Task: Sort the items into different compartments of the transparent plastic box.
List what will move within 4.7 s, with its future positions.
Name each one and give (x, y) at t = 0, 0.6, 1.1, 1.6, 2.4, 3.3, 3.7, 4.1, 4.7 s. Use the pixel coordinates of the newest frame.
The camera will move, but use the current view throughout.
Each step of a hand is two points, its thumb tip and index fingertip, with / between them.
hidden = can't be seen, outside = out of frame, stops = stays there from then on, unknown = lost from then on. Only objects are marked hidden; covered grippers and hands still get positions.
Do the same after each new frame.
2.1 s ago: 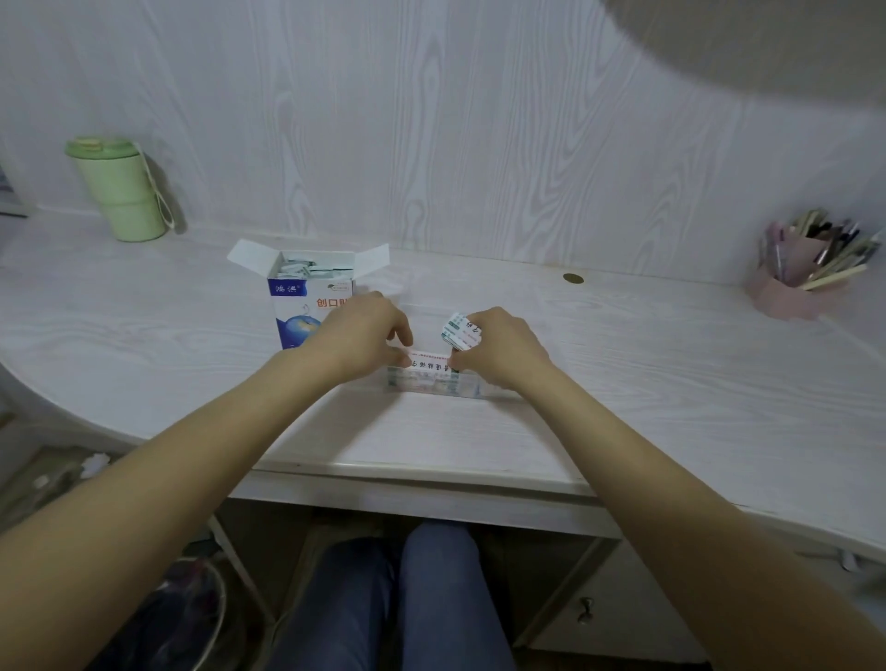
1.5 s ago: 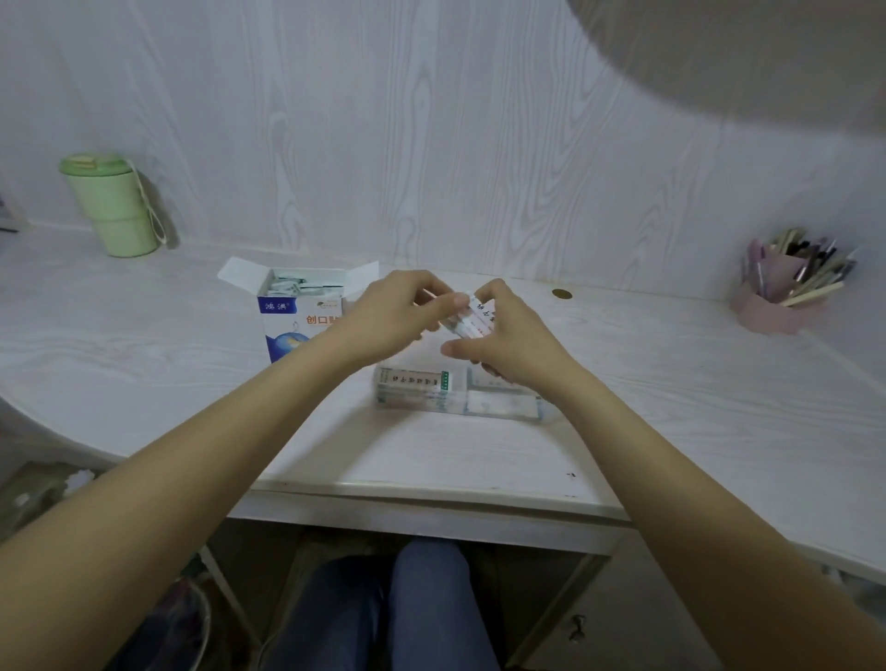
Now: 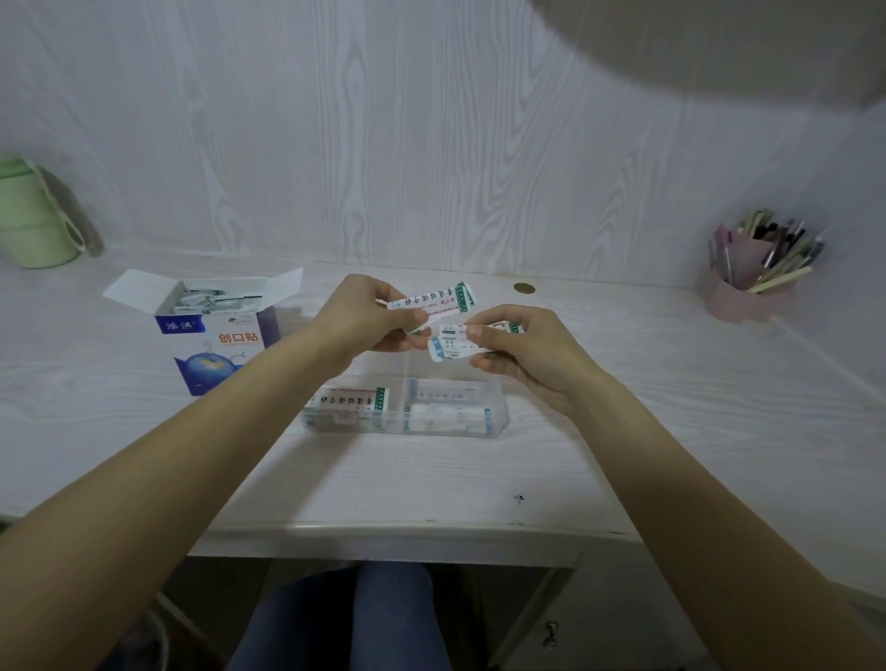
stack of wrapped bandages: (468, 342) (521, 329) (521, 330) (525, 331) (528, 329) (496, 340) (515, 340) (527, 323) (528, 322)
green-edged wrapped bandage: (433, 304) (453, 360) (444, 386) (443, 386) (442, 388) (442, 388) (442, 388) hidden hidden
green-edged wrapped bandage: hidden hidden hidden hidden hidden (467, 311) (451, 313) (447, 379) (443, 388)
green-edged wrapped bandage: hidden hidden hidden hidden hidden hidden (490, 325) (508, 303) (511, 302)
left hand: (422, 318)/(414, 320) (439, 348)/(446, 354) (433, 365)/(435, 365) (450, 360)/(433, 373) (447, 342)/(491, 355) (448, 321)/(441, 324) (425, 311)/(429, 318) (434, 361)/(429, 365) (452, 345)/(477, 358)
right hand: (466, 333)/(467, 332) (522, 323)/(514, 313) (525, 325)/(515, 315) (529, 325)/(520, 316) (529, 323)/(522, 312) (501, 323)/(499, 327) (522, 327)/(521, 328) (538, 313)/(540, 315) (539, 310)/(541, 313)

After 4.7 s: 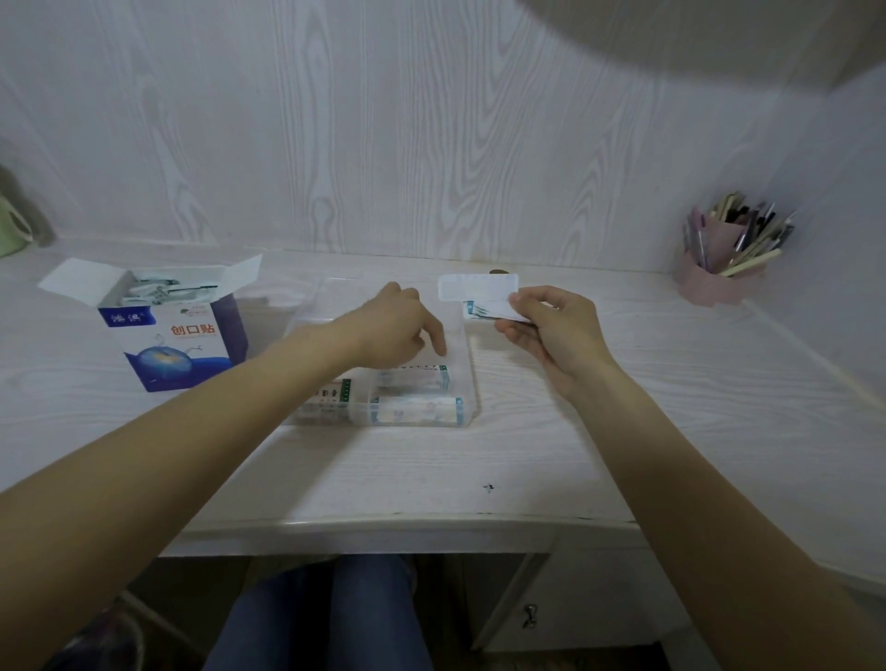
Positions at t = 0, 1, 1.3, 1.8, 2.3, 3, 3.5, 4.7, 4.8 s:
stack of wrapped bandages: (498, 309) (477, 318) (505, 310) (502, 309) (493, 314) (462, 329) (466, 335) (495, 313) (480, 319)
green-edged wrapped bandage: (478, 288) (453, 305) (422, 349) (415, 375) stops
small bunch of wrapped bandages: hidden hidden hidden hidden hidden (455, 291) (452, 299) (409, 261) (420, 263)
left hand: (422, 333)/(449, 346) (434, 292)/(437, 302) (421, 333)/(421, 332) (408, 354)/(414, 352) (442, 289)/(451, 296) (439, 316)/(440, 311) (428, 323)/(429, 316) (394, 275)/(401, 277) (401, 275)/(412, 277)
right hand: (509, 296)/(511, 298) (487, 301)/(481, 301) (513, 301)/(508, 298) (509, 299)/(505, 298) (498, 303)/(497, 302) (466, 309)/(462, 306) (464, 319)/(468, 316) (513, 313)/(492, 301) (504, 313)/(480, 308)

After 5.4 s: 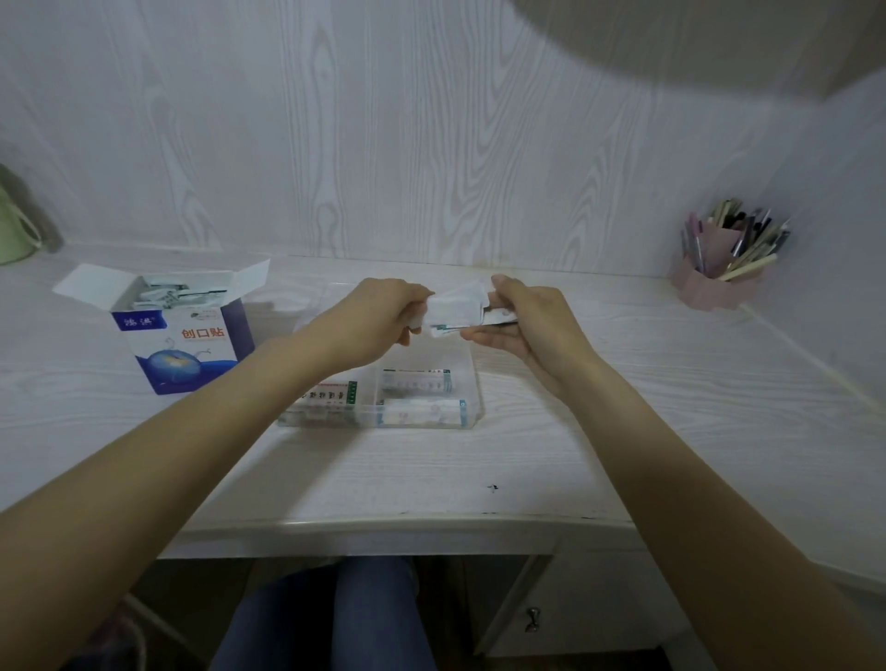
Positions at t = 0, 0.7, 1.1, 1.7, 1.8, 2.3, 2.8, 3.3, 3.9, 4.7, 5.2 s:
stack of wrapped bandages: (478, 322) (492, 333) (498, 323) (507, 314) (509, 313) (515, 317) (508, 315) (460, 321) (413, 320) (407, 404) (418, 414)
small bunch of wrapped bandages: (450, 307) (422, 342) (421, 364) (423, 378) stops
green-edged wrapped bandage: hidden hidden hidden hidden hidden hidden hidden (413, 324) (370, 338) (361, 310) (377, 307)
left hand: (412, 298)/(421, 323) (409, 336)/(411, 316) (414, 363)/(418, 350) (409, 357)/(420, 349) (431, 353)/(439, 348) (441, 370)/(469, 367) (456, 287)/(466, 294) (422, 325)/(430, 316) (345, 336)/(353, 328) (312, 315)/(313, 301) (333, 304)/(337, 296)
right hand: (486, 284)/(469, 309) (491, 336)/(493, 321) (493, 325)/(496, 310) (501, 316)/(505, 302) (503, 316)/(507, 302) (509, 323)/(512, 308) (499, 325)/(499, 299) (459, 312)/(451, 307) (429, 310)/(426, 314) (406, 387)/(419, 388) (424, 334)/(461, 391)

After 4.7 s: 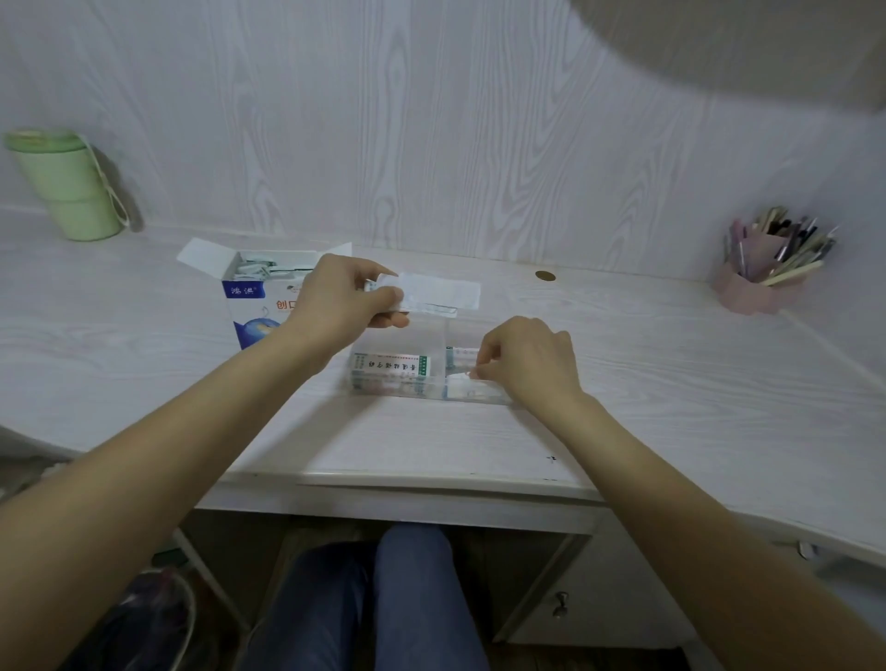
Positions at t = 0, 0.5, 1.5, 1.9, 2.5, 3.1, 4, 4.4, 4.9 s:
green-edged wrapped bandage: (438, 291) (457, 288) (464, 293) (458, 293) (494, 285) (511, 270) (494, 299) (482, 342) (476, 357)
green-edged wrapped bandage: hidden hidden hidden hidden (455, 315) (461, 313) (449, 312) (435, 282) (437, 287)
left hand: (396, 292)/(394, 281) (417, 282)/(421, 276) (422, 285)/(429, 282) (416, 292)/(419, 284) (456, 296)/(439, 300) (464, 290)/(464, 300) (453, 289)/(455, 289) (433, 261)/(433, 262) (437, 264)/(437, 268)
right hand: (470, 364)/(481, 366) (493, 315)/(523, 370) (511, 370)/(519, 370) (516, 337)/(512, 342) (497, 291)/(499, 290) (512, 283)/(513, 282) (502, 308)/(495, 302) (502, 338)/(478, 330) (491, 339)/(471, 344)

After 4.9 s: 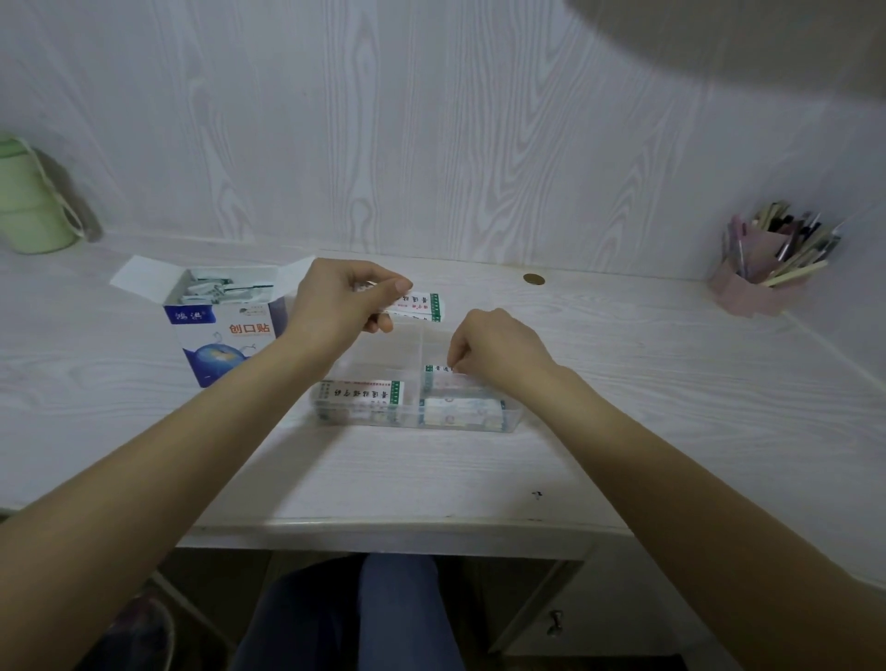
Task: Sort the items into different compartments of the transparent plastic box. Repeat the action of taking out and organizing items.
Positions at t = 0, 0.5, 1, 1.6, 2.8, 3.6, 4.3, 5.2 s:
green-edged wrapped bandage: (408, 304) (413, 305) (450, 322) (456, 325) (437, 309) (457, 370) stops
left hand: (407, 280)/(407, 283) (408, 280)/(413, 283) (424, 316)/(434, 309) (435, 319)/(428, 322) (419, 293)/(407, 303) (440, 352)/(441, 338) (446, 361)/(450, 358) (444, 361)/(446, 358)
right hand: (472, 357)/(450, 362) (465, 349)/(450, 338) (480, 315)/(486, 315) (485, 334)/(487, 319) (501, 302)/(490, 327) (485, 362)/(481, 364) (478, 360)/(491, 343) (471, 370)/(499, 361)

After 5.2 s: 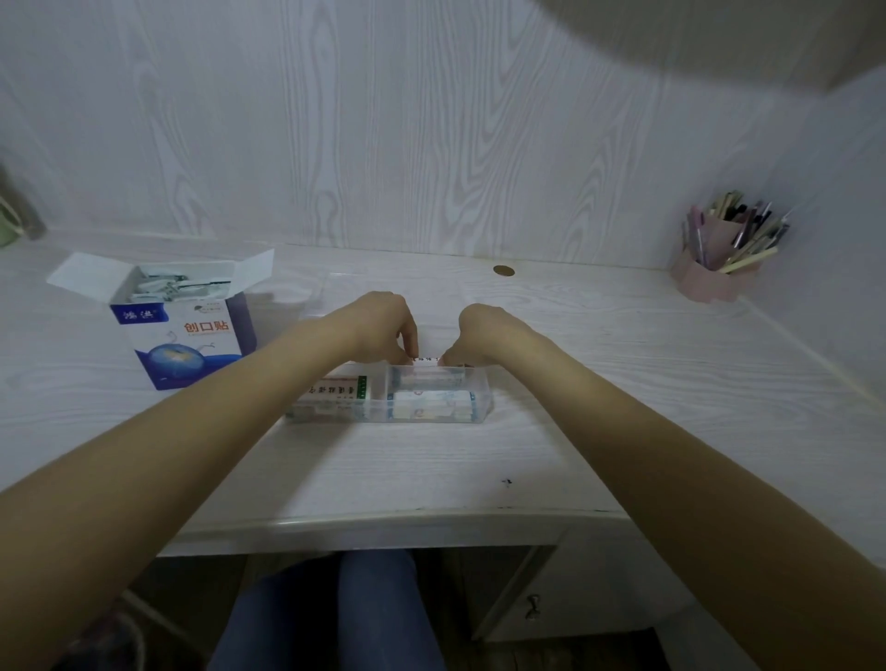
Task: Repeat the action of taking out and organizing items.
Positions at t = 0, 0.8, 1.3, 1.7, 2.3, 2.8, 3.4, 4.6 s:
left hand: (413, 354)/(416, 352) (350, 283)/(356, 273) (197, 334)/(189, 239) (186, 347)/(173, 269) (179, 367)/(177, 291) (179, 350)/(182, 279) (183, 345)/(186, 271) (187, 342)/(173, 265)
right hand: (442, 362)/(468, 353) (431, 318)/(457, 319) (229, 253)/(227, 244) (218, 281)/(218, 285) (224, 289)/(219, 287) (216, 271)/(218, 271) (225, 262)/(206, 265) (205, 252)/(193, 249)

